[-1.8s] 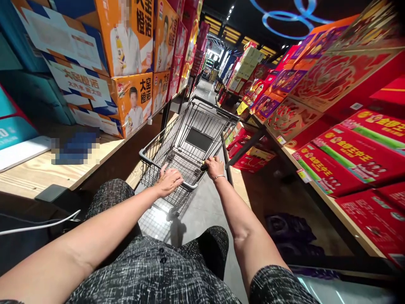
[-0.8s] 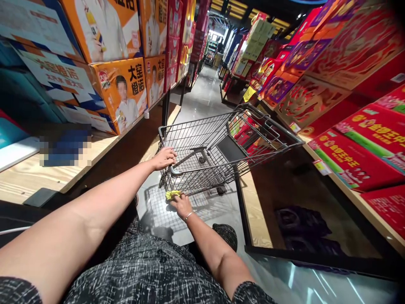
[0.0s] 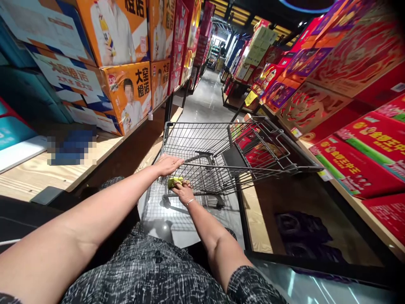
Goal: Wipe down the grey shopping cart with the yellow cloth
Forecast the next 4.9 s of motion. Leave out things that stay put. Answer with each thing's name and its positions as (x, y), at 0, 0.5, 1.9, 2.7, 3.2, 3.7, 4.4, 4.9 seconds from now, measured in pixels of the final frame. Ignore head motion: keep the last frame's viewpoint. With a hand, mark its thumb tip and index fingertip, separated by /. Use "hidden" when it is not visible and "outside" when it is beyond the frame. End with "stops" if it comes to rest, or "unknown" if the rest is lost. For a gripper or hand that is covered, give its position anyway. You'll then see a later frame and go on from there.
grey wire shopping cart: (216, 155) (216, 156) (205, 162) (206, 161) (205, 163) (206, 161) (203, 159) (202, 158)
yellow cloth: (175, 182) (202, 164) (198, 166) (206, 169) (183, 188) (221, 177) (194, 194) (237, 184)
left hand: (184, 161)/(178, 169) (178, 155)/(181, 162) (177, 156)/(181, 165) (170, 152)/(174, 161) (187, 167)/(188, 166) (183, 158)/(183, 161) (192, 160)/(192, 163) (197, 161)/(196, 161)
right hand: (177, 191)/(172, 191) (205, 174)/(197, 169) (198, 175)/(192, 170) (207, 179)/(202, 174) (179, 195)/(175, 195) (221, 187)/(215, 181) (190, 200)/(186, 198) (232, 195)/(226, 188)

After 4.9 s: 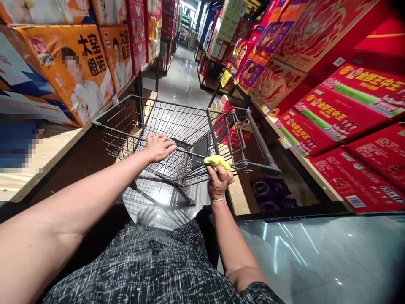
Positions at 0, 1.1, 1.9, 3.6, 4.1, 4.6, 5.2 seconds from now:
grey wire shopping cart: (180, 142) (179, 143) (181, 140) (190, 143) (191, 142) (195, 141) (195, 141)
yellow cloth: (216, 162) (235, 156) (263, 161) (266, 148) (232, 150) (217, 128) (223, 130)
left hand: (176, 146)/(176, 146) (178, 151)/(178, 148) (184, 148)/(182, 145) (210, 184)/(206, 174) (205, 180)/(203, 170) (216, 137)/(209, 131) (234, 124)/(229, 122)
right hand: (213, 173)/(207, 168) (231, 165)/(225, 158) (275, 169)/(258, 159) (255, 140)/(259, 137) (232, 157)/(229, 153) (228, 135)/(229, 109) (235, 139)/(238, 123)

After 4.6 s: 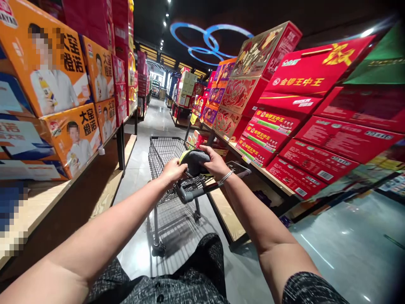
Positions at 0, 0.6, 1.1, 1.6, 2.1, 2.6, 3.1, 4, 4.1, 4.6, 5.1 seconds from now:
grey wire shopping cart: (176, 173) (176, 173) (176, 173) (183, 171) (181, 171) (176, 169) (174, 169) (161, 164) (159, 165) (154, 164) (155, 164)
yellow cloth: (192, 160) (196, 160) (206, 172) (233, 171) (187, 180) (208, 183) (186, 179) (185, 183) (187, 179) (168, 159) (179, 169)
left hand: (192, 165)/(187, 163) (201, 155)/(199, 155) (190, 157)/(189, 154) (183, 171)/(190, 169) (174, 174)/(177, 163) (152, 167)/(153, 157) (181, 185)/(179, 168) (182, 194)/(178, 181) (183, 195)/(176, 182) (171, 188)/(163, 182) (176, 184)/(168, 180)
right hand: (200, 163)/(197, 146) (204, 165)/(204, 154) (200, 185)/(202, 162) (231, 173)/(231, 171) (185, 186)/(189, 176) (215, 189)/(206, 183) (186, 187)/(186, 173) (185, 192)/(180, 183) (188, 184)/(184, 176) (167, 162)/(166, 161) (176, 169)/(175, 170)

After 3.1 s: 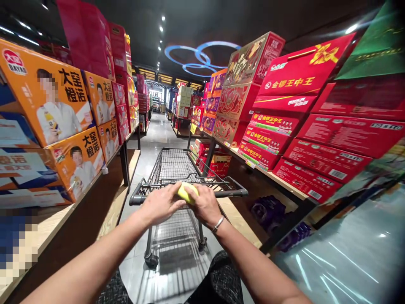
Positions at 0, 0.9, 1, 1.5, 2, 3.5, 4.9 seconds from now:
grey wire shopping cart: (176, 182) (163, 178) (161, 179) (156, 179) (157, 179) (177, 188) (172, 192)
yellow cloth: (187, 193) (186, 198) (188, 193) (168, 173) (180, 182) hidden (151, 191)
left hand: (182, 200)/(179, 182) (183, 210)/(179, 196) (184, 211)/(177, 196) (171, 204)/(163, 198) (176, 200)/(168, 196) (124, 188)/(124, 187) (127, 176)/(122, 178)
right hand: (188, 201)/(186, 187) (186, 208)/(181, 198) (189, 198)/(184, 190) (167, 176)/(167, 175) (176, 183)/(177, 184) unknown

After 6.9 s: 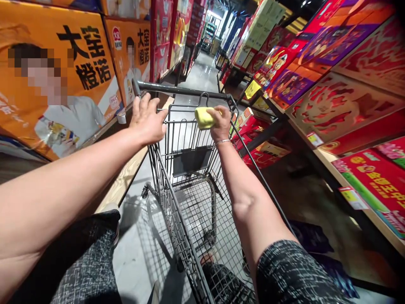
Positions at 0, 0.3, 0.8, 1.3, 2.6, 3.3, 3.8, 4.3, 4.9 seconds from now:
grey wire shopping cart: (199, 190) (198, 188) (199, 186) (197, 188) (203, 195) (204, 198) (202, 195) (204, 199) (204, 195)
yellow cloth: (204, 117) (200, 152) (217, 140) (218, 162) (177, 200) (249, 153) (203, 201) (196, 205) (188, 210)
left hand: (173, 130)/(172, 113) (182, 148)/(182, 124) (180, 150)/(181, 132) (181, 149)/(181, 133) (184, 140)/(181, 124) (180, 141)/(181, 129) (183, 138)/(182, 128) (178, 136)/(176, 128) (190, 153)/(177, 130)
right hand: (211, 122)/(205, 115) (206, 156)/(201, 148) (223, 142)/(219, 136) (214, 162)/(212, 160) (183, 207)/(177, 200) (243, 160)/(239, 153) (201, 213)/(199, 202) unknown

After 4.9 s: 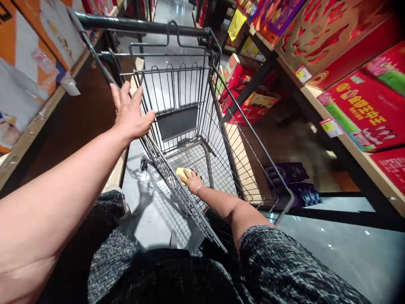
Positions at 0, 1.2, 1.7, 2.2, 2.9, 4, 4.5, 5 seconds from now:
grey wire shopping cart: (190, 154) (194, 153) (192, 152) (187, 152) (189, 145) (186, 147) (189, 152) (192, 155)
yellow cloth: (183, 174) (240, 123) (212, 167) (177, 187) (183, 193) (194, 205) (201, 214) (210, 225)
left hand: (162, 110)/(142, 87) (166, 110)/(150, 94) (175, 128)/(174, 119) (173, 125)/(172, 119) (174, 146)/(176, 144) (177, 144)/(180, 144) stops
right hand: (186, 184)/(177, 176) (232, 136)/(227, 130) (214, 176)/(207, 168) (176, 194)/(173, 175) (193, 198)/(181, 198) (191, 203)/(191, 197) unknown

